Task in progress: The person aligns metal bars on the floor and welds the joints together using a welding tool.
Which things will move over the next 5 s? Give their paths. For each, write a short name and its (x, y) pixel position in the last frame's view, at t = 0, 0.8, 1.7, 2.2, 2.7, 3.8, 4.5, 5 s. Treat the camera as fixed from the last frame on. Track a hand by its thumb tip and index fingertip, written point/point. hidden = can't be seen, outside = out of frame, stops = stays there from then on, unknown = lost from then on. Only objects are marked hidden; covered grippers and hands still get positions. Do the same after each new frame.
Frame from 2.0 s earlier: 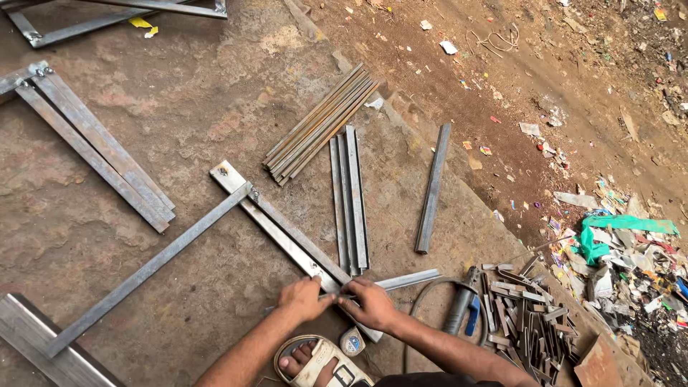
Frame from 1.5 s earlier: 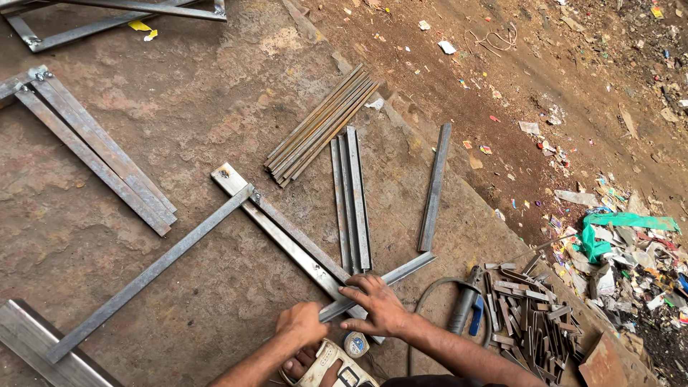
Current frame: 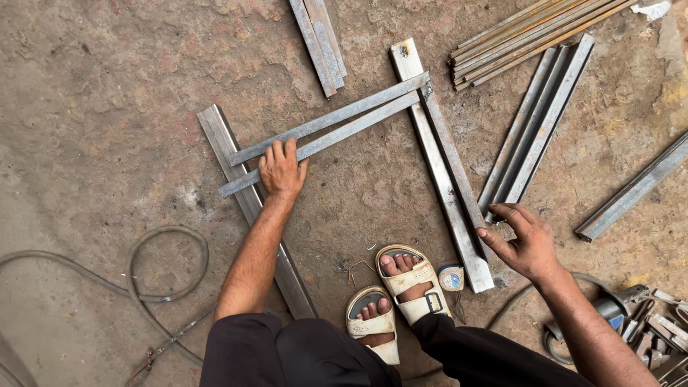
long steel angle bar: (320, 144) (335, 125) (332, 137) (331, 134) (331, 133) (332, 133) (339, 127) (339, 127)
left hand: (307, 162)/(291, 142) (322, 143)/(307, 105) (319, 148)/(315, 112) (321, 148)/(309, 109) (313, 140)/(310, 107) (320, 148)/(312, 109) (373, 163)/(351, 100) (421, 207)/(409, 150)
right hand: (478, 234)/(490, 209) (486, 229)/(497, 201) (479, 241)/(491, 209) (481, 244)/(493, 210) (481, 243)/(494, 209) (488, 235)/(505, 204) (528, 174)/(546, 179) (547, 167)/(545, 170)

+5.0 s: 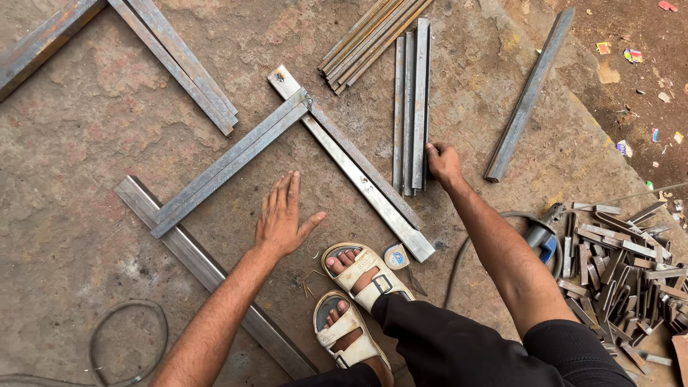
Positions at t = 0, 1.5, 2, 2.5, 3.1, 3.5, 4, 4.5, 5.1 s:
short steel angle bar: (420, 104) (454, 103) (493, 139) (369, 187) (358, 189) (354, 186) (357, 185) (353, 181) (352, 181)
left hand: (323, 217)/(293, 173) (327, 196)/(300, 168) (354, 185)/(331, 168) (380, 168)/(359, 178) (371, 170)/(337, 172) (372, 168)/(338, 168) stops
right hand: (427, 145)/(431, 148) (480, 156)/(488, 165) (517, 188)/(519, 201) (414, 232)/(407, 241) (406, 237)/(410, 209) (403, 235)/(409, 208) (403, 235)/(409, 209) (401, 230)/(405, 208) (398, 231)/(401, 209)

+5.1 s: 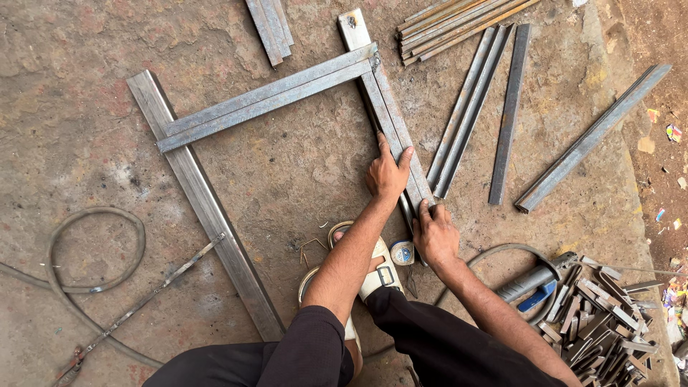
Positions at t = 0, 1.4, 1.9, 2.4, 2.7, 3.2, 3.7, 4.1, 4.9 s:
short steel angle bar: (393, 156) (400, 159) (402, 159) (405, 160) (404, 161) (407, 156) (410, 157) (415, 155) (418, 157)
welding electrode holder with blue lever: (529, 282) (529, 282) (529, 282) (539, 282) (552, 278) (522, 170) (452, 183) (452, 190) (457, 190)
left hand: (411, 149)/(377, 133) (410, 149)/(377, 133) (411, 151)/(380, 136) (413, 150)/(382, 135) (411, 151)/(380, 136) (415, 147)/(384, 132) (417, 148)/(389, 133) (424, 147)/(395, 132) (426, 147)/(397, 132)
right hand: (415, 222)/(425, 201) (426, 243)/(440, 239) (427, 244)/(444, 239) (513, 278)/(547, 290) (529, 278)/(553, 280) (525, 208)/(546, 179) (462, 212)/(468, 189) (461, 219)/(469, 196) (470, 220)/(477, 196)

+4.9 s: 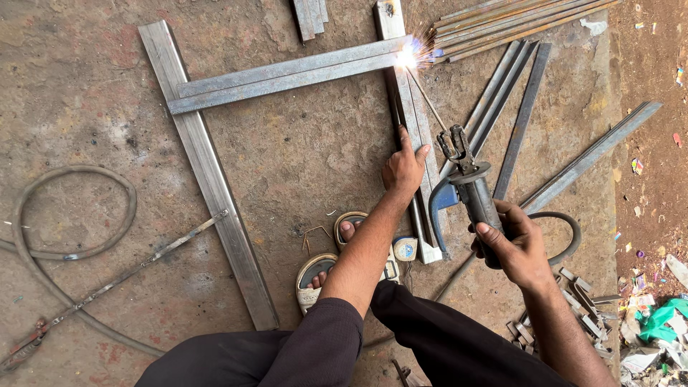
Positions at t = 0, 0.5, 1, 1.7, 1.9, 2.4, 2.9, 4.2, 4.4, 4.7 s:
long steel angle bar: (285, 84) (285, 84) (285, 84) (285, 84) (285, 84) (285, 84) (285, 84) (270, 75) (265, 72) (263, 80)
short steel angle bar: (417, 157) (419, 155) (417, 156) (414, 157) (413, 157) (406, 155) (402, 155) (409, 161) (400, 151) (400, 150)
welding electrode holder with blue lever: (475, 197) (477, 195) (474, 196) (533, 186) (563, 196) (567, 241) (535, 251) stops
left hand: (427, 149)/(400, 129) (429, 147)/(401, 126) (427, 149)/(399, 128) (425, 149)/(397, 129) (423, 148)/(395, 128) (419, 146)/(390, 127) (414, 146)/(385, 126) (434, 145)/(397, 150) (427, 151)/(397, 148) (419, 154)/(407, 150)
right hand: (482, 227)/(485, 204) (484, 225)/(488, 203) (482, 226)/(485, 203) (521, 218)/(537, 199) (546, 218)/(571, 210) (550, 249)/(579, 250) (427, 241)/(437, 242) (441, 218)/(426, 228) (411, 227)/(419, 240) (414, 223)/(424, 237)

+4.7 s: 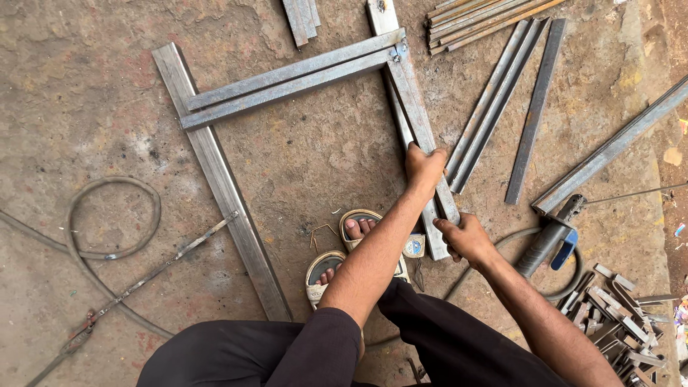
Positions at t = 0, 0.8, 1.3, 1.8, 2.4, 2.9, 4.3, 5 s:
long steel angle bar: (285, 90) (311, 104) (235, 58) outside outside stops
short steel angle bar: (424, 148) (432, 156) (390, 160) outside outside stops
short steel angle bar: (535, 112) (535, 112) (535, 112) (535, 112) (535, 112) (554, 110) (559, 108) (333, 142)
left hand: (441, 151)/(430, 148) (371, 201)/(357, 167) (288, 319)/(281, 227) (200, 286)/(183, 219) (280, 300)/(290, 239) (259, 268)/(259, 219) (359, 152)/(367, 111) (310, 148)/(318, 122)
right hand: (434, 222)/(446, 236) (437, 223)/(445, 231) (395, 225)/(408, 245) (254, 4)/(293, 24) (426, 153)/(443, 140) (498, 171)/(511, 167) (532, 168)/(528, 184) (420, 198)/(443, 151)

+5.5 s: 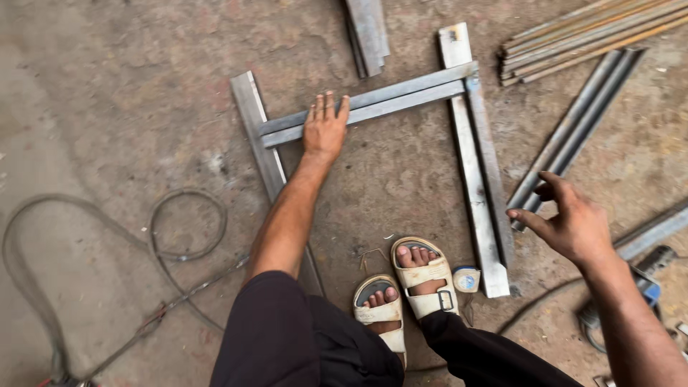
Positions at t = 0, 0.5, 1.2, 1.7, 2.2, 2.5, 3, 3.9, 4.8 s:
short steel angle bar: (363, 114) (363, 119) (367, 118) (356, 127) (436, 175) (530, 186) (600, 169) stops
welding electrode holder with blue lever: (634, 286) (634, 286) (634, 286) (634, 286) (634, 286) (634, 286) (634, 286) (682, 284) (657, 295)
long steel angle bar: (656, 231) (656, 231) (656, 231) (656, 231) (656, 231) (656, 231) outside outside outside
left hand: (342, 122)/(345, 96) (347, 112)/(352, 82) (361, 124)/(368, 86) (356, 125)/(371, 94) (457, 203)/(481, 197) (470, 227)/(514, 199) (432, 176)/(444, 138) (403, 135)/(401, 98) (403, 129)/(404, 91)
right hand: (509, 221)/(539, 175) (509, 218)/(541, 174) (504, 225)/(533, 181) (506, 228)/(540, 185) (466, 265)/(493, 224) (511, 256)/(527, 251) (649, 205)/outside (670, 265)/outside (666, 232)/(659, 231)

